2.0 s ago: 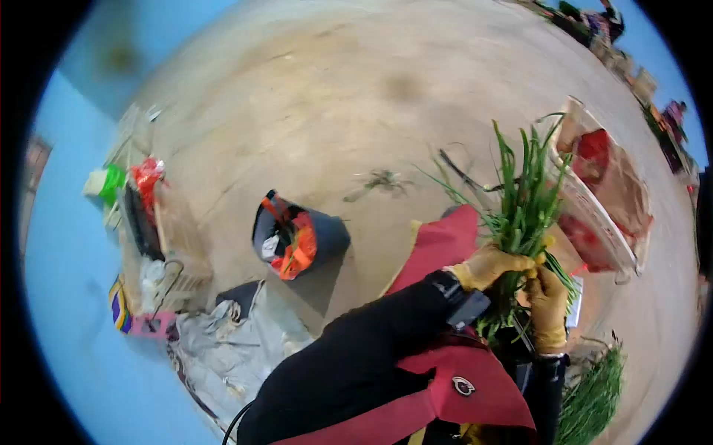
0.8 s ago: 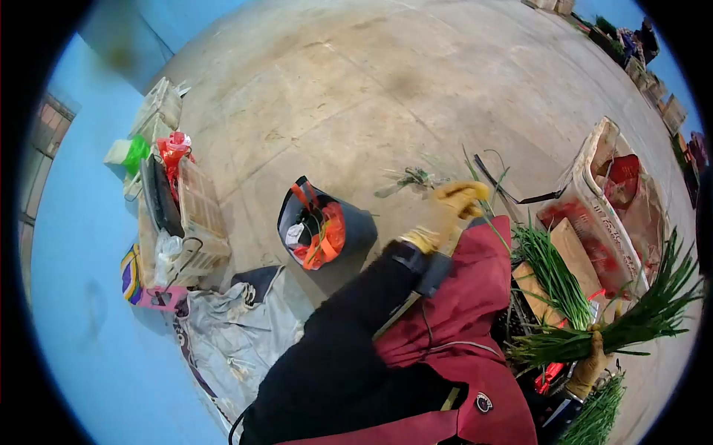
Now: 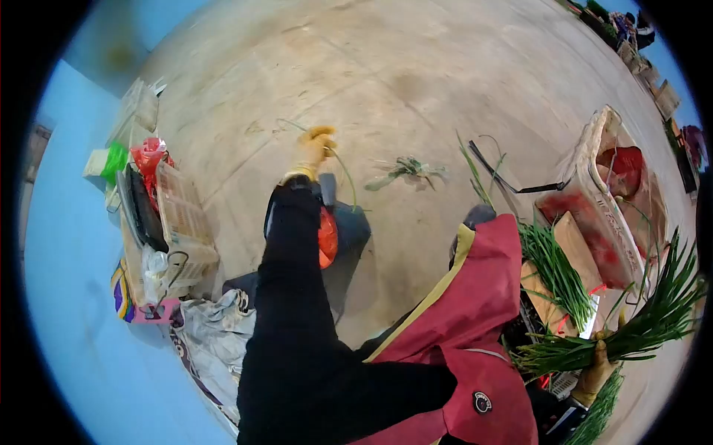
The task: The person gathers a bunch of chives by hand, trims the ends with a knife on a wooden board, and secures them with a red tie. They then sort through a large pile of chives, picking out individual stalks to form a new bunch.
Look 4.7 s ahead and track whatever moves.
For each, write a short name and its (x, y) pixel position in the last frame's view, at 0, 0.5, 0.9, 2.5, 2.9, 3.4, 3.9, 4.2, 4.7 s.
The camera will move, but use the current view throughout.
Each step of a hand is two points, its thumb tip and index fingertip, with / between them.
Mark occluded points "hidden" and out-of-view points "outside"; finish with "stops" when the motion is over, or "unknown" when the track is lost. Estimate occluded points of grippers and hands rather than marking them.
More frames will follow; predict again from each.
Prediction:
bunch of green chives: (618, 343) (616, 341) (617, 338) (625, 354) (626, 364) (620, 372) (611, 378) (605, 379) (607, 340)
thin single chive leaf: (336, 158) (315, 153) stops
chive leaf with curled tip: hidden hidden hidden hidden hidden (643, 318) (631, 326) (623, 278) (596, 230)
left hand: (326, 137)/(331, 130) (290, 221)/(291, 220) (318, 243)/(309, 243) (378, 173)/(380, 165) (618, 317)/(621, 310) (637, 340)/(645, 326) (667, 328)/(662, 339) (660, 290)/(660, 293) (645, 239)/(644, 229)
right hand: (601, 341)/(622, 319) (599, 339)/(619, 315) (599, 335)/(619, 313) (607, 353)/(620, 339) (609, 373)/(622, 343) (600, 386)/(613, 354) (604, 383)/(609, 359) (599, 379)/(605, 362) (593, 352)/(595, 335)

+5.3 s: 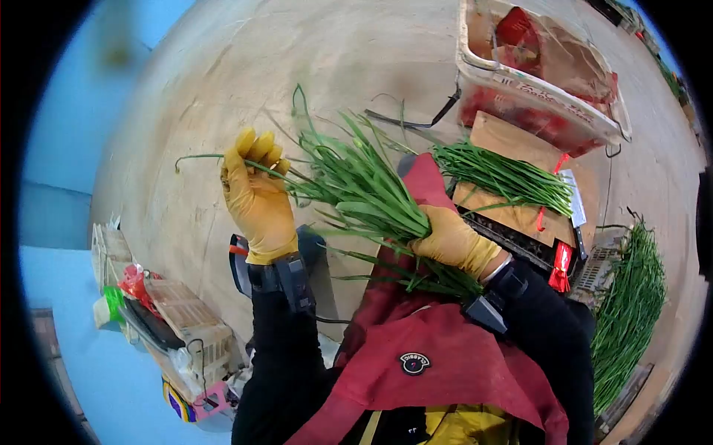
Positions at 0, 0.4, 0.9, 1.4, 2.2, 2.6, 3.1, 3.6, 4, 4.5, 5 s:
bunch of green chives: (396, 217) (418, 197) (389, 217) (367, 238) (387, 227) (450, 191) (459, 184) (505, 199) (577, 220) (613, 235) (588, 217)
chive leaf with curled tip: (254, 165) (254, 199) (248, 181) (246, 197) (234, 226) (273, 201) stops
limp chive leaf: hidden hidden hidden hidden hidden hidden hidden hidden (375, 139) (359, 107) hidden
left hand: (224, 160)/(245, 139) (216, 201)/(231, 181) (213, 189)/(234, 164) (204, 208)/(230, 179) (208, 233)/(220, 213) (237, 235)/(244, 227) (242, 215)/(248, 210) (486, 251)/(483, 242) (388, 115)/(412, 128) (355, 141)/(341, 138) (544, 275)/(555, 234)
right hand: (407, 245)/(405, 225) (418, 230)/(415, 215) (402, 246)/(400, 228) (397, 266)/(379, 247) (405, 261)/(391, 230) (450, 236)/(446, 203) (454, 228)/(455, 200) (489, 238)/(491, 208) (560, 233)/(562, 209) (601, 237)/(603, 215) (568, 238)/(574, 219)

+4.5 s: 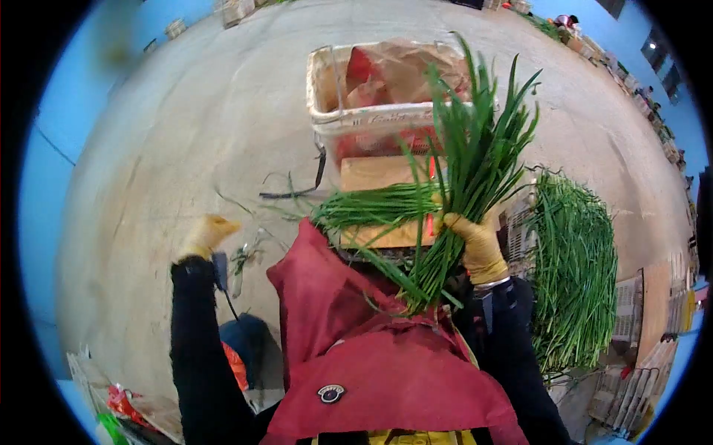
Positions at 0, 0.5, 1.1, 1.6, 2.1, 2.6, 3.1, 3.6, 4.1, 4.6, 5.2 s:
bunch of green chives: (462, 206) (435, 205) (373, 216) (382, 219) (385, 224) (382, 218) (378, 219) (364, 213) (349, 211) (329, 214) (343, 192)
chive stalk with long leaves: hidden hidden hidden (381, 60) (364, 83) (324, 2) (340, 58) (343, 52) (302, 3) (231, 172) (231, 172)
left hand: (236, 229)/(227, 229) (413, 274)/(416, 235) (402, 259)/(397, 224) (405, 276)/(407, 247) (404, 277)/(408, 245) (399, 272)/(402, 250) (395, 263)/(392, 239) (382, 251)/(375, 226) (371, 242)/(361, 220) (349, 224)/(348, 206) (365, 195)/(360, 166)
right hand: (448, 215)/(445, 195) (418, 233)/(419, 214) (401, 219)/(403, 179) (390, 45)/(369, 56) (349, 84)/(338, 95) outside (337, 106)/(321, 111) (371, 69)/(352, 82) (297, 78)/(295, 63) (359, 271)/(371, 204) (391, 266)/(383, 237)

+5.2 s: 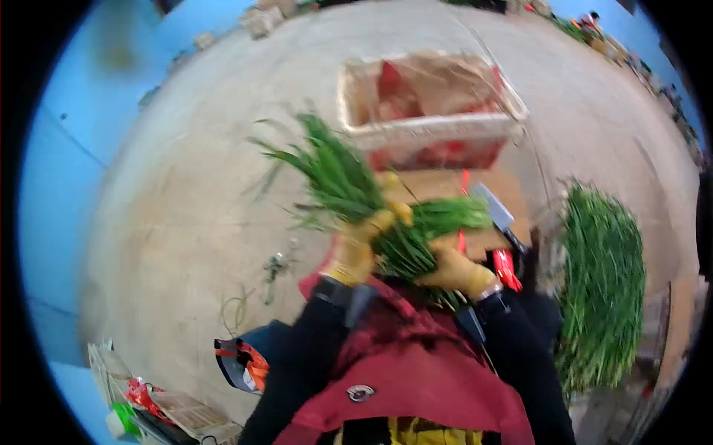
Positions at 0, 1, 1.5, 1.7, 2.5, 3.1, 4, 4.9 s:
bunch of green chives: (373, 211) (426, 205) (436, 203) (433, 205) (351, 251) (313, 294) (307, 310) (307, 308)
left hand: (393, 217)/(389, 187) (447, 225)/(442, 199) (452, 219)/(451, 198) (453, 217)/(451, 197) (281, 211)/(308, 213) (227, 285)/(237, 278) (239, 296)/(249, 293) (239, 293)/(250, 290)
right hand: (419, 283)/(412, 255) (421, 250)/(419, 232) (494, 164)/(491, 144) (487, 167)/(473, 151) (421, 288)/(412, 261) (393, 290)/(380, 275) (378, 288)/(373, 281) (373, 273)/(372, 270)

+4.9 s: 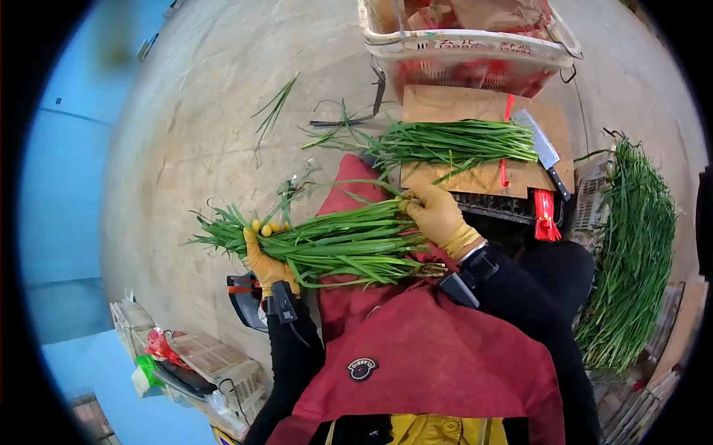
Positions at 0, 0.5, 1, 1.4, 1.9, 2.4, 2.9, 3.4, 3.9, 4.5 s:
bunch of green chives: (323, 245) (322, 243) (316, 244) (323, 244) (325, 246) (327, 245) (319, 244) (294, 247) (319, 247) (312, 250)
left hand: (242, 232)/(255, 227) (244, 239)/(257, 235) (241, 240)/(256, 237) (246, 238)/(259, 234) (248, 233)/(263, 230) (248, 234)/(262, 229) (238, 236)/(253, 234) (219, 251)/(238, 252) (236, 251)/(246, 244) (225, 255)/(234, 244)
right hand: (404, 203)/(403, 200) (468, 232)/(470, 223) (394, 212)/(401, 210) (418, 216)/(412, 206) (430, 236)/(431, 236) (434, 217)/(422, 204) (443, 233)/(444, 233) (374, 209)/(371, 207) (445, 245)/(443, 243) (437, 226)/(435, 225)

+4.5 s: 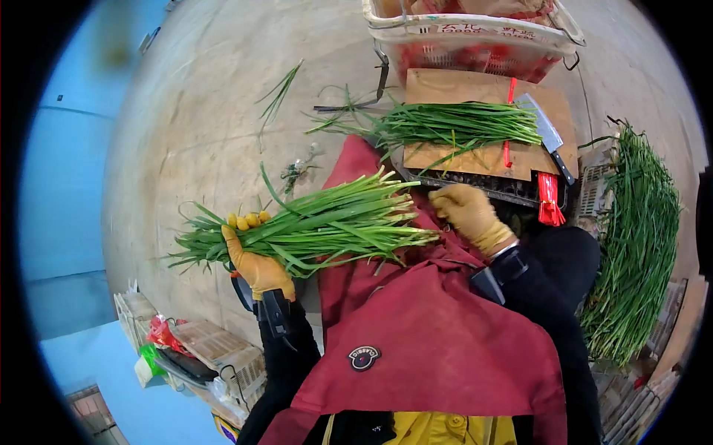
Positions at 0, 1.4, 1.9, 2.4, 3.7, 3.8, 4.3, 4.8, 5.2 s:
bunch of green chives: (312, 226) (321, 225) (321, 229) (327, 224) (326, 223) (327, 223) (327, 228) stops
left hand: (224, 231)/(233, 220) (242, 241)/(251, 230) (243, 241)/(251, 232) (252, 245)/(260, 236) (253, 238)/(261, 230) stops
right hand: (439, 203)/(437, 203) (457, 216)/(450, 196) (441, 222)/(439, 215) (418, 255)/(396, 235) (477, 213)/(473, 206) (468, 208)/(463, 200) (412, 222)/(411, 215) (402, 225)/(398, 213) (418, 219)/(415, 209)

